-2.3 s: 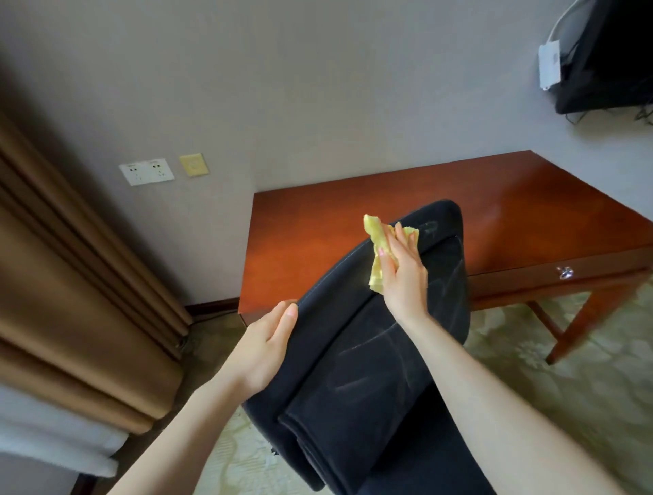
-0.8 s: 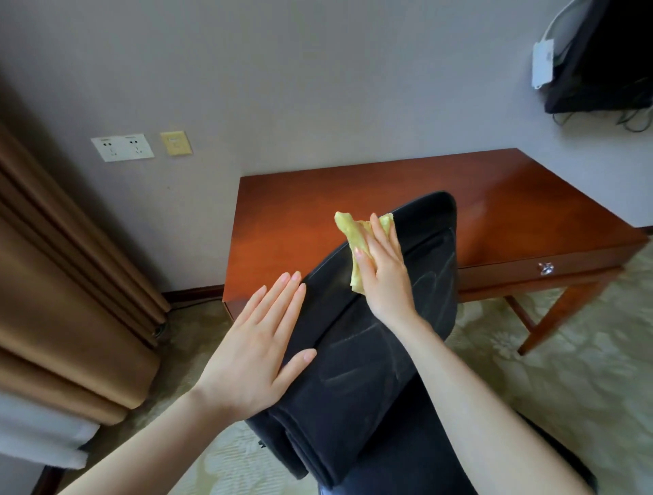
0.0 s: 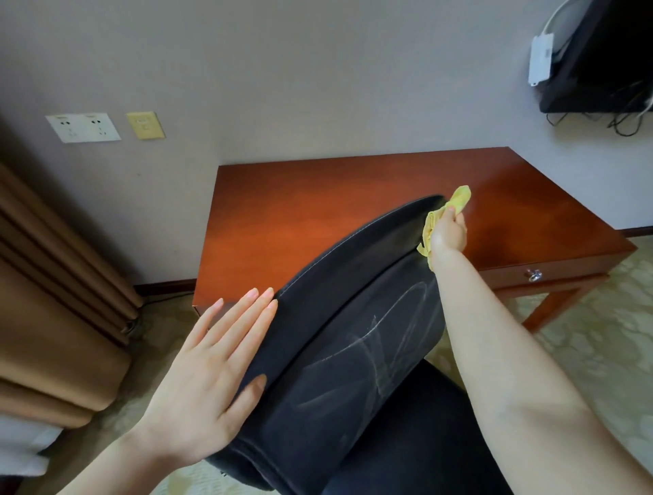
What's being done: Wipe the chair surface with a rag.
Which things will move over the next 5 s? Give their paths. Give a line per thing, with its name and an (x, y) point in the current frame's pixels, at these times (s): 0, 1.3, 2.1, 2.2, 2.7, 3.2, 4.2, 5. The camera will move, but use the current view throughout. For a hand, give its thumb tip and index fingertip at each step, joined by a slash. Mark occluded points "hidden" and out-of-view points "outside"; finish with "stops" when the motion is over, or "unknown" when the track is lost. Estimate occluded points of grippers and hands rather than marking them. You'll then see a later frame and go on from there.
yellow rag: (439, 219) (322, 264) (401, 242) (379, 250) (312, 297) (430, 316) (351, 309) (506, 261)
black leather office chair: (372, 373) (377, 374) (385, 353) (385, 352) (405, 341) (403, 353) (422, 335) (415, 346)
left hand: (266, 372)/(277, 304) (263, 369)/(244, 292) (243, 342)/(269, 260) (249, 338)/(278, 255) (272, 313)/(299, 238) (289, 309)/(299, 235) (294, 319)/(295, 240) (290, 322)/(292, 241)
right hand: (454, 208)/(454, 210) (319, 270)/(308, 242) (384, 247)/(413, 227) (362, 257)/(390, 234) (294, 319)/(298, 280) (434, 306)/(450, 283) (331, 323)/(320, 300) (497, 264)/(520, 251)

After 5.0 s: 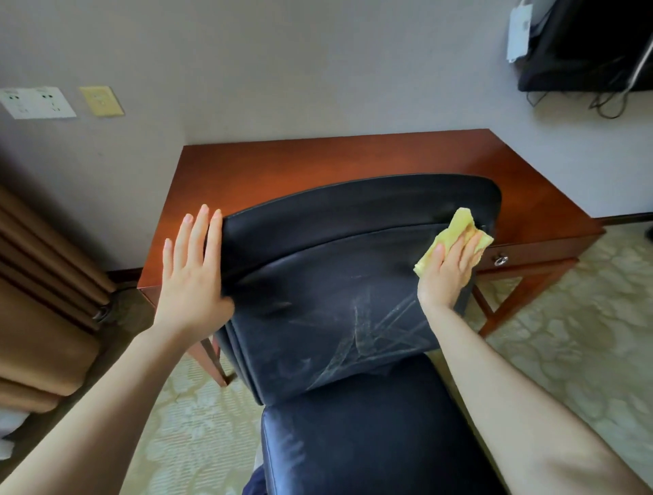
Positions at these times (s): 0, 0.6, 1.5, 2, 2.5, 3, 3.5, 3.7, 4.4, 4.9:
yellow rag: (454, 241) (307, 260) (429, 254) (413, 260) (291, 237) (223, 264) (308, 307) (378, 283) (341, 258) (293, 290)
left hand: (215, 302)/(214, 216) (200, 291)/(215, 208) (189, 285)/(212, 206) (194, 283)/(217, 206) (174, 317)/(174, 241) (157, 375)/(146, 298) (201, 364)/(212, 295) (233, 342)/(239, 281) (216, 346)/(242, 285) (233, 336)/(264, 288)
right hand: (444, 244)/(469, 230) (283, 274)/(290, 240) (420, 278)/(417, 241) (399, 253)/(427, 244) (264, 249)/(275, 216) (217, 285)/(186, 279) (312, 308)/(286, 316) (399, 292)/(354, 285) (333, 285)/(306, 269) (290, 319)/(267, 310)

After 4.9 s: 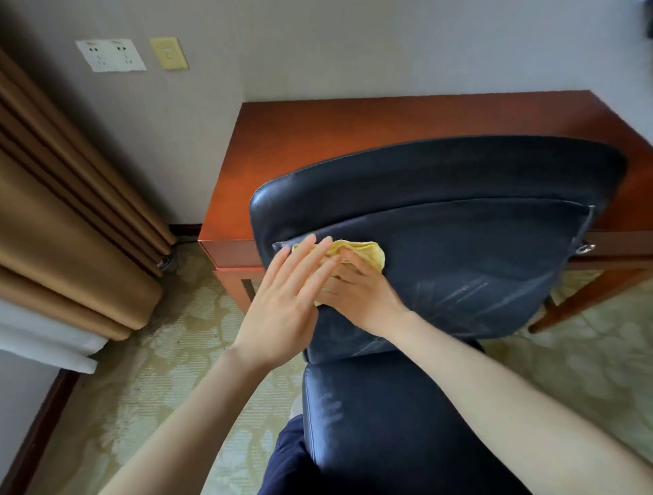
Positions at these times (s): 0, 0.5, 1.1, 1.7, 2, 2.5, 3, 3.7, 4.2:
yellow rag: (352, 256) (532, 252) (460, 267) (473, 260) (548, 257) (534, 252) (419, 297) (567, 459) outside
black leather office chair: (423, 301) (423, 306) (400, 297) (409, 305) stops
left hand: (294, 294)/(329, 250) (411, 285)/(446, 241) (381, 295)/(427, 243) (377, 298)/(426, 243) (377, 299)/(429, 243) (378, 300)/(427, 243) (402, 293)/(443, 248) (548, 473)/(554, 441) outside/(440, 494)
right hand: (346, 285)/(323, 273) (511, 278)/(527, 234) (428, 271)/(446, 249) (451, 274)/(480, 243) (542, 251)/(567, 246) (503, 257)/(532, 243) (413, 324)/(415, 289) (605, 489)/(604, 425) outside/(485, 474)

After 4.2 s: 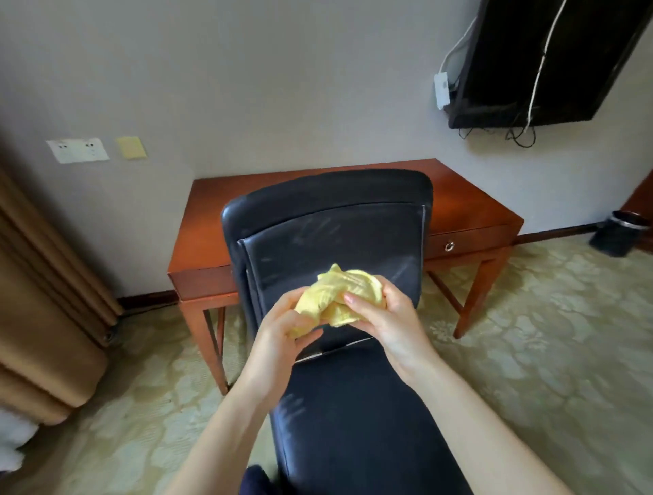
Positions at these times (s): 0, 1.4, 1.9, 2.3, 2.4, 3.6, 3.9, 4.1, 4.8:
yellow rag: (338, 298) (321, 361) (411, 295) (373, 236) (349, 228) (346, 222) (344, 252) (358, 280) (318, 257)
left hand: (312, 326)/(327, 296) (318, 332)/(322, 328) (397, 332)/(379, 311) (371, 327)/(347, 308) (360, 318)/(337, 300) (341, 292)/(340, 247) (320, 295)/(314, 258) (335, 297)/(332, 259) (352, 334)/(322, 312)
right hand: (343, 299)/(345, 283) (320, 349)/(325, 335) (410, 276)/(411, 278) (376, 239)/(370, 225) (361, 229)/(352, 217) (355, 203)/(354, 215) (335, 255)/(335, 264) (350, 286)/(352, 294) (329, 237)/(327, 251)

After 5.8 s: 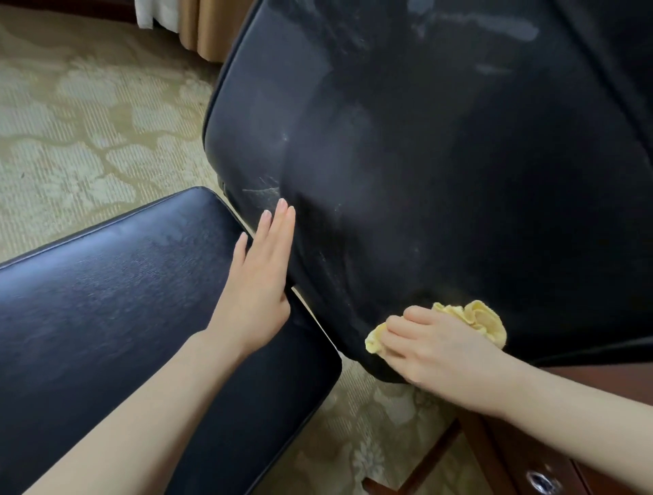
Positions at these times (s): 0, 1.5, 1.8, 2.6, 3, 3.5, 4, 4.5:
yellow rag: (449, 325) (497, 303) (513, 291) (490, 292) (392, 243) (342, 283) outside (223, 143)
left hand: (260, 288)/(284, 202) (320, 298)/(382, 229) (324, 292)/(385, 228) (317, 294)/(387, 228) (295, 290)/(350, 224) (240, 289)/(259, 215) (210, 239)/(196, 155) (183, 233)/(159, 156)
right hand: (409, 345)/(413, 359) (508, 302)/(491, 302) (509, 288)/(500, 281) (501, 290)/(485, 284) (408, 251)/(402, 274) (360, 290)/(367, 306) outside (245, 153)/(247, 168)

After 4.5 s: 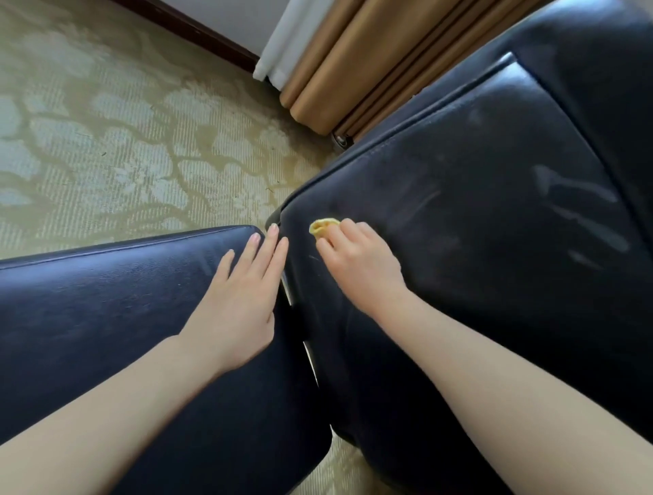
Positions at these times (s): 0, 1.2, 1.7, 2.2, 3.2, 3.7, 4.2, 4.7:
yellow rag: (325, 228) (320, 135) (287, 223) (353, 344) (334, 169) (356, 335) (455, 197) (285, 152)
left hand: (264, 292)/(279, 226) (273, 279)/(300, 215) (257, 284)/(279, 227) (301, 294)/(327, 234) (290, 291)/(320, 239) (314, 295)/(348, 228) (334, 302)/(377, 240) (239, 268)/(266, 214)
right hand: (341, 243)/(335, 253) (331, 151)/(330, 157) (295, 242)/(296, 251) (380, 367)/(384, 375) (346, 187)/(343, 192) (372, 346)/(372, 363) (479, 200)/(475, 218) (294, 164)/(289, 172)

